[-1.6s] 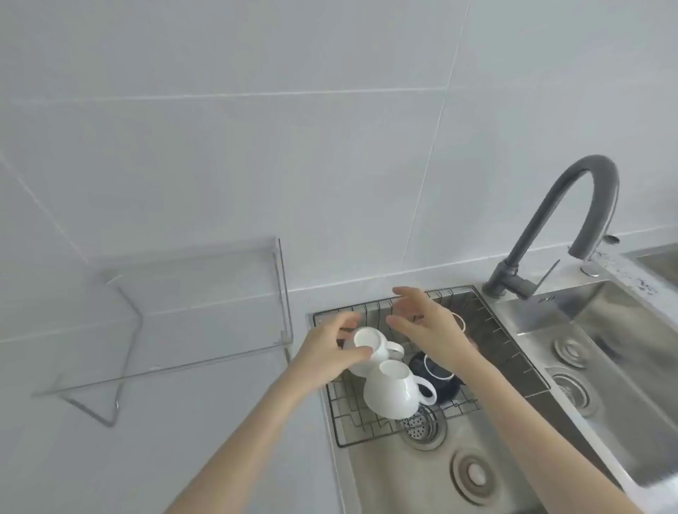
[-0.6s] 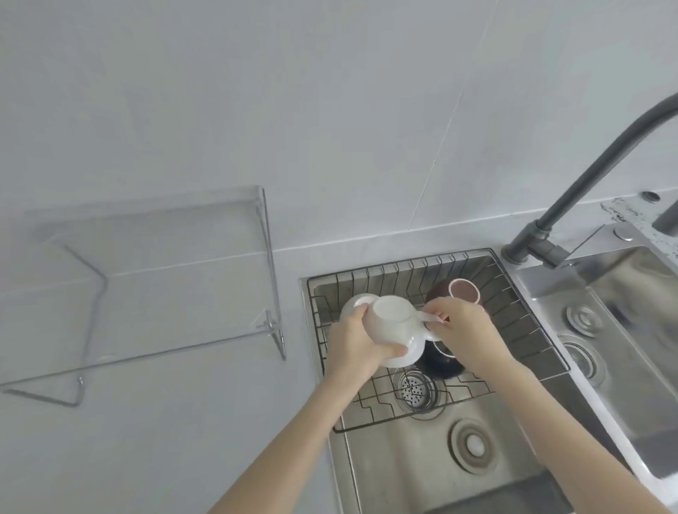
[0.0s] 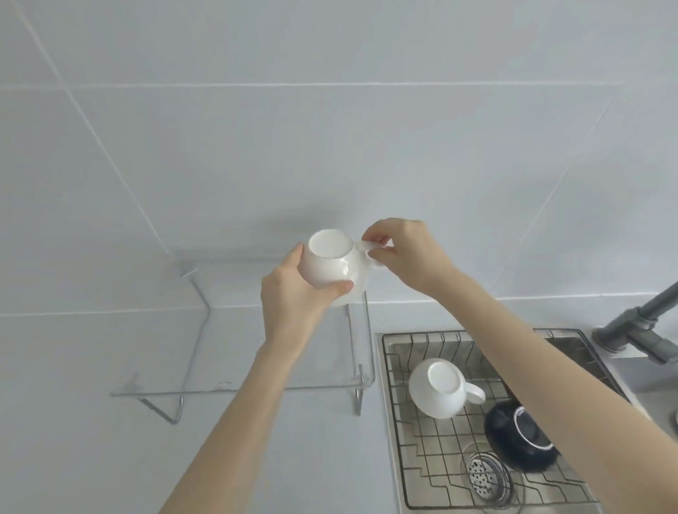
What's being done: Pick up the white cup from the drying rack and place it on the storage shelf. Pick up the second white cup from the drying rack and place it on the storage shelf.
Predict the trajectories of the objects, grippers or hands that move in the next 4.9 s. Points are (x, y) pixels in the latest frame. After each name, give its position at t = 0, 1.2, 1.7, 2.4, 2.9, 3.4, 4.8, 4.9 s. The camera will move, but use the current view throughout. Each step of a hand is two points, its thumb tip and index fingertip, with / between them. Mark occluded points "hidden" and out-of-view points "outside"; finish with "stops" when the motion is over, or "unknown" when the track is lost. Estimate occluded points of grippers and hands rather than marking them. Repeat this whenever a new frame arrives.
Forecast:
white ceramic cup: (334, 265) (311, 271) stops
white ceramic cup: (439, 388) (439, 388) (446, 384) (454, 354) (365, 306) (321, 334) (316, 340) (316, 340)
black ceramic cup: (520, 436) (520, 436) (520, 436) (520, 436) (520, 436) (520, 436) (536, 436) (532, 435)
left hand: (355, 283)/(323, 264) (394, 287)/(372, 253) (458, 399)/(434, 357) (470, 372)/(441, 324) (387, 331)/(368, 265) (328, 355)/(321, 297) (546, 453)/(532, 404) (546, 469)/(530, 412)
right hand: (377, 250)/(365, 245) (425, 271)/(413, 259) (475, 394)/(465, 380) (481, 361)/(480, 350) (400, 312)/(397, 300) (348, 342)/(349, 335) (591, 431)/(571, 416) (581, 447)/(565, 426)

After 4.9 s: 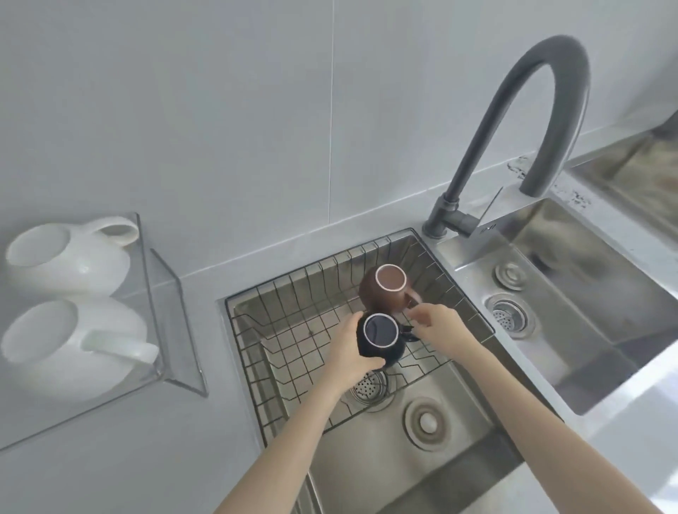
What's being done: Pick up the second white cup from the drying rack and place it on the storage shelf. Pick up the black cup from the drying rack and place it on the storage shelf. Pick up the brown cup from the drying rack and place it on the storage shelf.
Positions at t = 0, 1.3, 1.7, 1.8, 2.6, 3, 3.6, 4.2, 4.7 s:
black ceramic cup: (380, 338) (6, 284) outside outside outside outside stops
left hand: (389, 364)/(374, 319) (61, 301)/outside outside outside outside outside (322, 308)/(303, 261) (385, 300)/(363, 266) (390, 293)/(370, 257)
right hand: (417, 332)/(406, 318) (114, 217)/(70, 211) outside outside outside outside (357, 221)/(350, 208) (411, 298)/(411, 288) (409, 287)/(408, 282)

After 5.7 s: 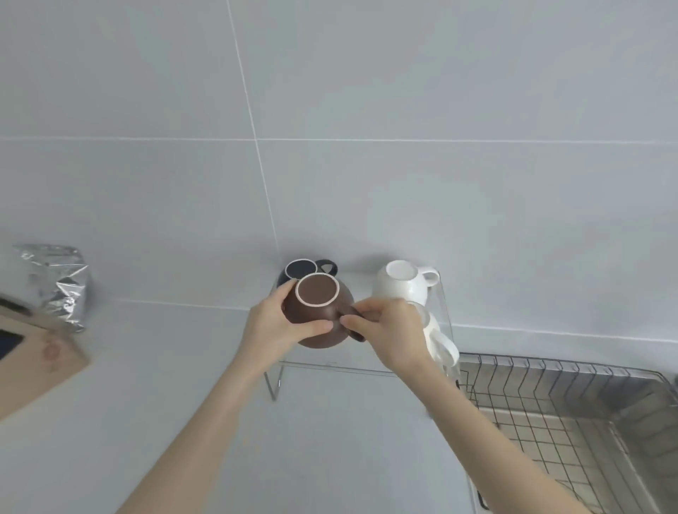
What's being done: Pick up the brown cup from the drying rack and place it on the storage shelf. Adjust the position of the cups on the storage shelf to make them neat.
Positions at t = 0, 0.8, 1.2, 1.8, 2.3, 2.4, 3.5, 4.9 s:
white ceramic cup: (429, 331) (429, 331) (429, 331) (429, 331) (401, 334) (399, 335) (393, 337) (393, 337)
brown ceramic cup: (319, 309) (287, 326) stops
left hand: (337, 329)/(319, 282) (298, 336)/(281, 304) (299, 341)/(276, 304) (381, 299)/(397, 294) (378, 306)/(388, 316) (372, 312)/(382, 316) (368, 269)/(383, 277) (277, 246)/(292, 264)
right hand: (344, 319)/(344, 323) (309, 330)/(309, 327) (310, 335)/(311, 330) (448, 321)/(435, 304) (472, 342)/(450, 331) (472, 339)/(448, 327) (456, 271)/(435, 269) (340, 243)/(334, 258)

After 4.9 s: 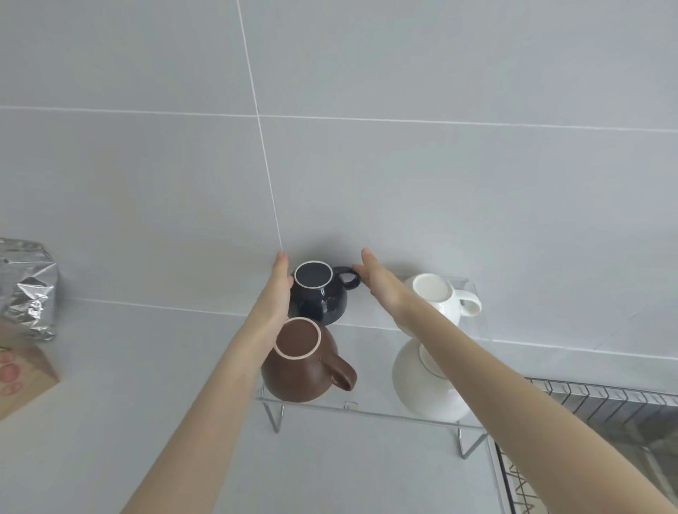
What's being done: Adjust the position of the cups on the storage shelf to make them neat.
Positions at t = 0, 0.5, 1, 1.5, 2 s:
left hand: (286, 254)/(303, 273) (276, 253)/(301, 267) (249, 301)/(280, 302) (252, 330)/(280, 319) (279, 341)/(291, 337)
right hand: (364, 250)/(352, 265) (362, 265)/(353, 276) (361, 310)/(353, 314) (369, 362)/(328, 360) (354, 355)/(331, 347)

